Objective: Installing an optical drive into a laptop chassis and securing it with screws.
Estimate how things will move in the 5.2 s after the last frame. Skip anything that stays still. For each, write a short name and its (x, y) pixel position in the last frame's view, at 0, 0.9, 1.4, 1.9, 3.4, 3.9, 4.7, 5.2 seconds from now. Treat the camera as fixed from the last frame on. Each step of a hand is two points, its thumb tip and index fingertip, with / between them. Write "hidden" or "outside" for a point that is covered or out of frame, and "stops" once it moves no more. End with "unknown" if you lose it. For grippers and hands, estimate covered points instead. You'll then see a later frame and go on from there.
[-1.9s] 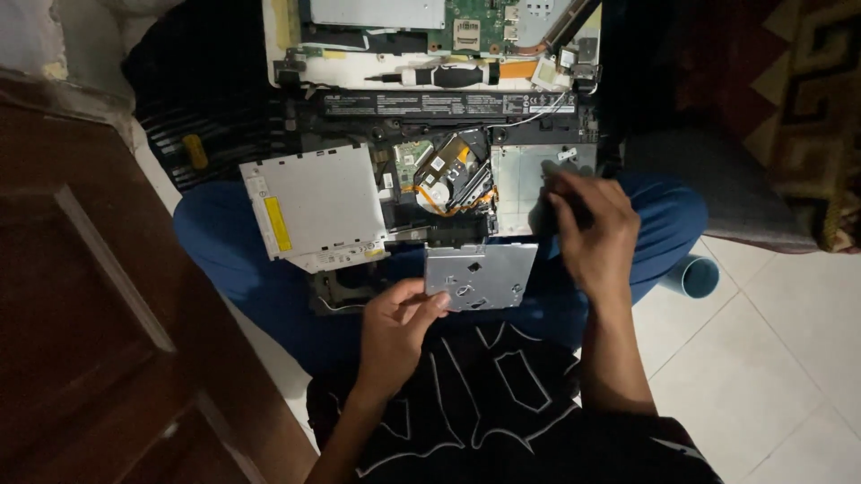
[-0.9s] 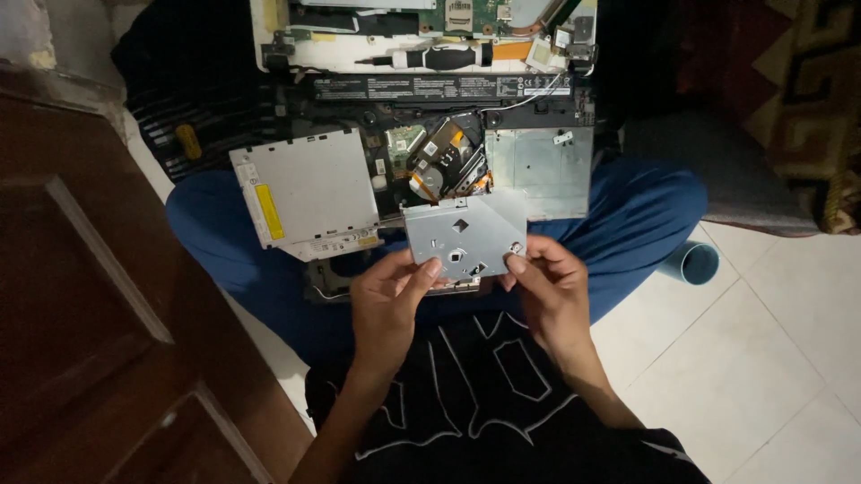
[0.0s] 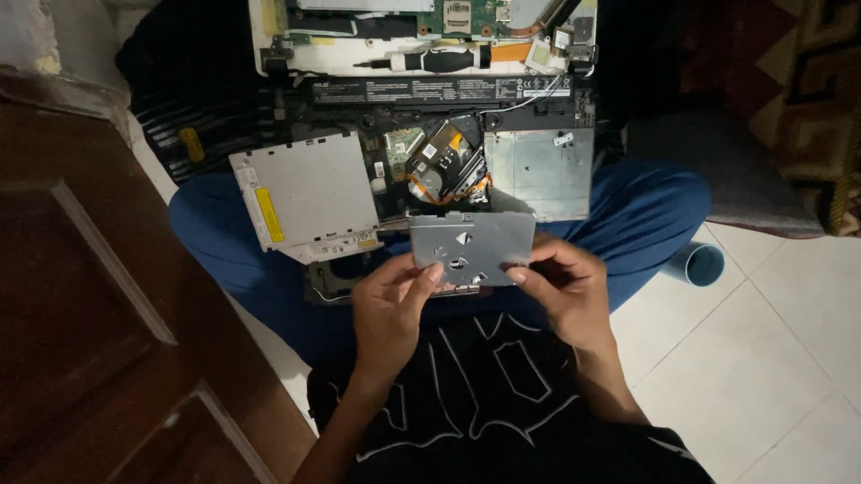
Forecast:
silver metal plate with holes: (471, 250) (459, 238) (459, 236) (452, 233) (511, 233) (559, 224) (580, 231) (619, 241)
left hand: (442, 271)/(440, 259) (449, 274)/(447, 272) (449, 273)/(444, 273) (448, 266)/(444, 270) (481, 262)/(474, 253) (500, 258)/(497, 241) (533, 251)/(508, 223) (562, 243)/(553, 230)
right hand: (509, 276)/(518, 272) (505, 237)/(505, 233) (502, 237)/(507, 240) (497, 231)/(503, 232) (530, 260)/(543, 220) (563, 249)/(566, 238) (575, 254)/(580, 259) (596, 267)/(617, 255)

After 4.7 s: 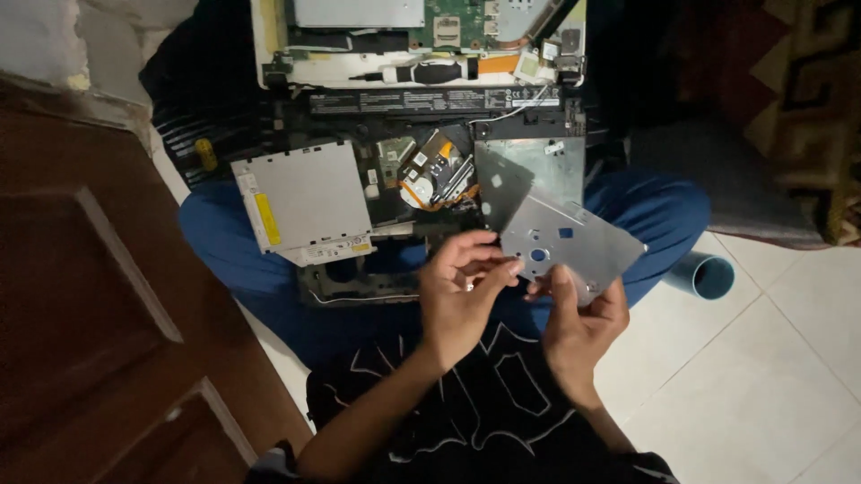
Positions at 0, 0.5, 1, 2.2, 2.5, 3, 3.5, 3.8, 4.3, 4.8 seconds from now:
silver metal plate with holes: (568, 246) (604, 256) (610, 248) (569, 253) (582, 254) (583, 246) (605, 229) (577, 220) (631, 209) (634, 210)
left hand: (521, 265)/(498, 237) (547, 257)/(539, 245) (547, 251)/(544, 238) (532, 235)/(535, 225) (539, 240)/(537, 230) (538, 235)/(533, 225) (550, 224)/(542, 219) (545, 216)/(536, 211) (517, 199)/(514, 191) (517, 196)/(517, 185)
right hand: (564, 268)/(569, 274) (583, 281)/(604, 270) (586, 276)/(605, 263) (553, 274)/(568, 273) (559, 275)/(575, 275) (565, 266)/(580, 267) (584, 246)/(596, 266) (572, 234)/(578, 255) (613, 226)/(618, 232) (617, 230)/(625, 234)

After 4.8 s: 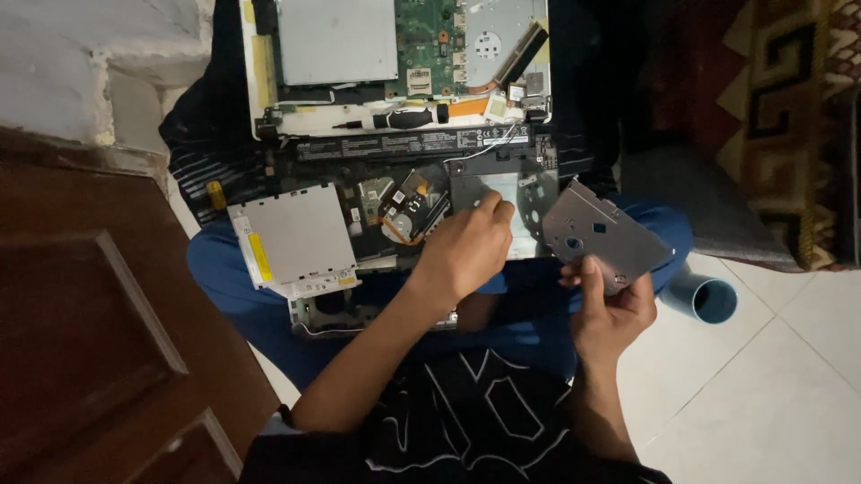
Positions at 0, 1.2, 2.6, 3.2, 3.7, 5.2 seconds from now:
silver metal plate with holes: (603, 238) (479, 293) (371, 42) (315, 54) stops
left hand: (497, 227)/(498, 217) (420, 323)/(407, 277) (142, 227)/(158, 228) (152, 248)/(164, 248) (196, 127)/(176, 122) (513, 315)/(509, 249)
right hand: (590, 257)/(599, 260) (495, 302)/(499, 290) (407, 45)/(424, 5) (506, 134)/(509, 131) (553, 249)/(560, 254) (569, 262)/(573, 268)

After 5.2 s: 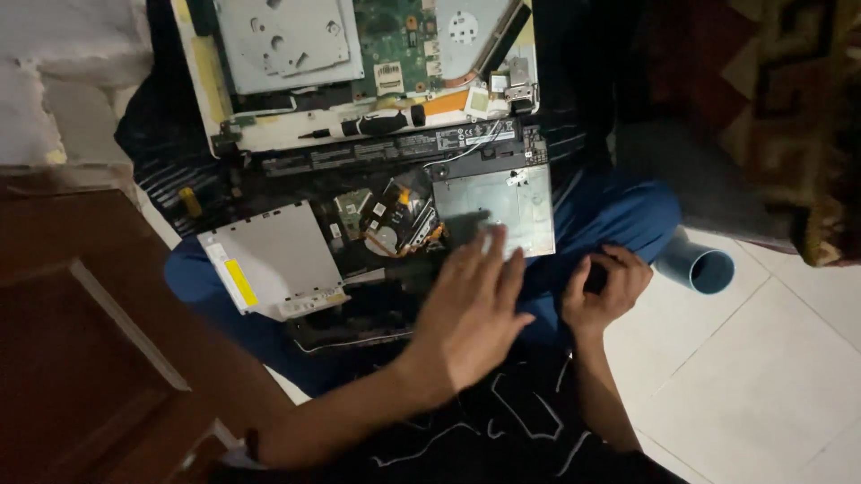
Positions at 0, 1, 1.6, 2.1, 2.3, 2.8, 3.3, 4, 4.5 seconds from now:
left hand: (527, 318)/(522, 248) (527, 296)/(504, 231) (537, 292)/(508, 227) (513, 267)/(481, 189) (523, 276)/(496, 196) (527, 273)/(480, 197) (563, 278)/(510, 203) (550, 279)/(489, 205) (579, 291)/(524, 215)

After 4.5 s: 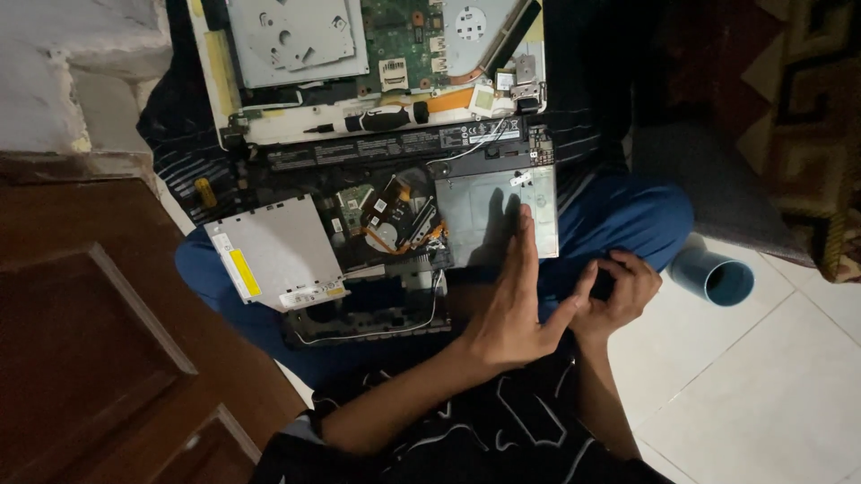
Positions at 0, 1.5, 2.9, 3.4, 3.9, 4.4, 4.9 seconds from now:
black and white screwdriver: (375, 120) (375, 120) (371, 139) (393, 154) (444, 360) (504, 256) (448, 225)
left hand: (584, 295)/(531, 215) (593, 313)/(535, 217) (170, 269)/(178, 262) (160, 268)/(164, 255) (359, 235)/(345, 223) (425, 235)/(409, 207) (430, 237)/(415, 205)
right hand: (591, 257)/(597, 265) (589, 258)/(595, 264) (402, 148)/(394, 123) (444, 177)/(421, 144) (476, 375)/(455, 350) (510, 273)/(520, 245) (464, 234)/(465, 204)

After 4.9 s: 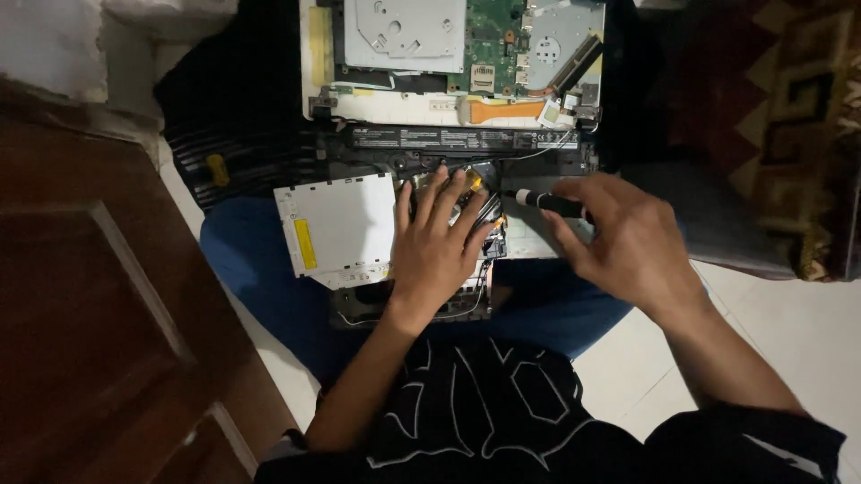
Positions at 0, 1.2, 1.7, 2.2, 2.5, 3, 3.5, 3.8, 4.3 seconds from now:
black and white screwdriver: (549, 203) (515, 264) (502, 261) (489, 267) (498, 264) (575, 284) (556, 295) (520, 276) (503, 263)
left hand: (494, 224)/(483, 193) (447, 246)/(434, 224) (451, 239)/(438, 224) (448, 242)/(444, 226) (461, 254)/(439, 225) (439, 269)/(438, 193) (450, 265)/(439, 197) (452, 228)/(442, 196) (453, 224)/(459, 192)
right hand: (553, 215)/(557, 188) (516, 275)/(523, 254) (507, 274)/(511, 249) (492, 269)/(507, 258) (500, 262)/(517, 258) (577, 286)/(592, 272) (553, 303)/(568, 284) (521, 282)/(535, 267) (508, 273)/(517, 258)

